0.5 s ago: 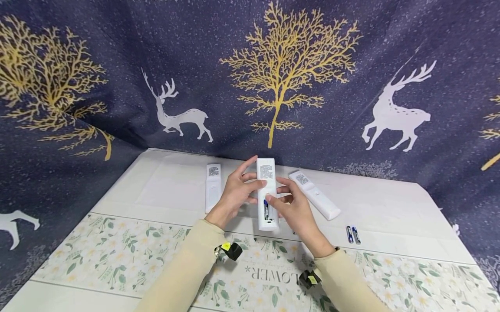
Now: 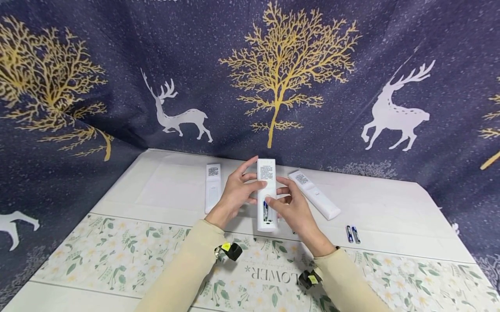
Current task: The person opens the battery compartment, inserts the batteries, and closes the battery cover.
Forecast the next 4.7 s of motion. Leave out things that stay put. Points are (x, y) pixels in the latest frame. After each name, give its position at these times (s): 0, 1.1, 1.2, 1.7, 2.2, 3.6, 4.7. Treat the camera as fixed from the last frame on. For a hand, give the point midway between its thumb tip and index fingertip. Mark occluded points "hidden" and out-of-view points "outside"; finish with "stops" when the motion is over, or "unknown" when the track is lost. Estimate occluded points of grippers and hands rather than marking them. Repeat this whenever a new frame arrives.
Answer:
right hand: (272, 188) (271, 190) (271, 189) (273, 188) (279, 188) (294, 229) (291, 225)

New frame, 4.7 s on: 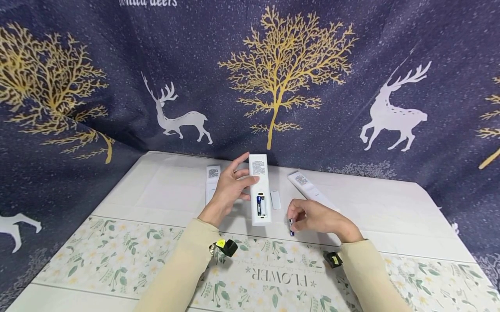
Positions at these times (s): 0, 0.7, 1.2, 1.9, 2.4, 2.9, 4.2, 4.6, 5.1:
blue and silver battery: (291, 227) (287, 200) (283, 197) (268, 204) (264, 205) stops
right hand: (291, 226) (287, 198) (284, 194) (267, 201) (265, 206) (266, 198) (267, 193) stops

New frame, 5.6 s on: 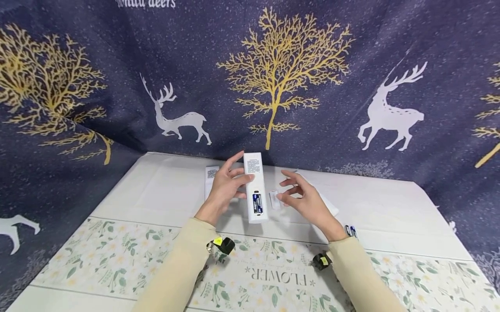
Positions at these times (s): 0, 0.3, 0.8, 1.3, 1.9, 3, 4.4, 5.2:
white battery cover: (274, 200) (274, 200) (274, 200) (276, 201) (276, 203) (272, 191) (256, 201) (256, 199)
right hand: (280, 184) (281, 186) (275, 192) (275, 201) (277, 201) (275, 186) (258, 197) (261, 184)

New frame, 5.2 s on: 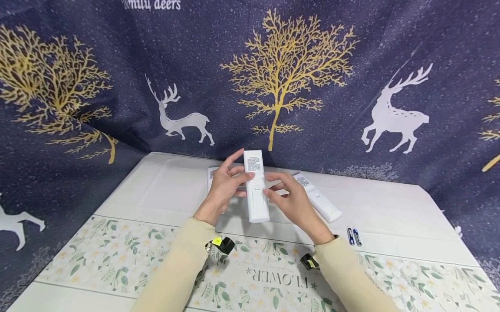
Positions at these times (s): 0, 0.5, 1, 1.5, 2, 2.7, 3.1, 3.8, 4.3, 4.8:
white remote control: (256, 185) (258, 186) (259, 187) (259, 187) (262, 186) (263, 194) (264, 195) (266, 198) stops
white battery cover: (258, 199) (260, 201) (261, 202) (260, 202) (263, 200) (263, 207) stops
left hand: (247, 161) (249, 162) (250, 163) (250, 163) (252, 167) (255, 175) (256, 177) (258, 181) stops
right hand: (263, 185) (264, 181) (264, 181) (265, 181) (269, 180) (269, 187) (270, 192) (271, 194) stops

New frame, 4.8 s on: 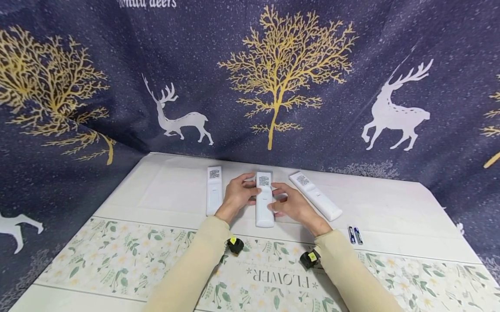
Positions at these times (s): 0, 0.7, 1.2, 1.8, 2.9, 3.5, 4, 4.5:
left hand: (257, 183) (253, 178) (254, 172) (275, 172) (296, 176) (298, 178) stops
right hand: (270, 196) (270, 195) (280, 188) (311, 176) (329, 183) (320, 191) (321, 190) (318, 194)

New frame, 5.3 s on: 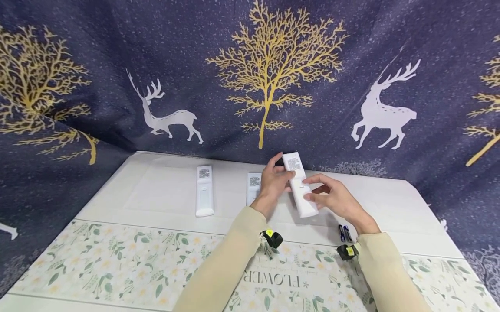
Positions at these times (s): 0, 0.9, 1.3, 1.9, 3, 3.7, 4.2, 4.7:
white battery cover: (305, 197) (302, 195) (303, 196) (304, 196) (302, 194) (304, 192) (310, 188) (318, 187)
right hand: (304, 191) (303, 191) (303, 192) (304, 194) (303, 190) (306, 186) (311, 183) (321, 183)

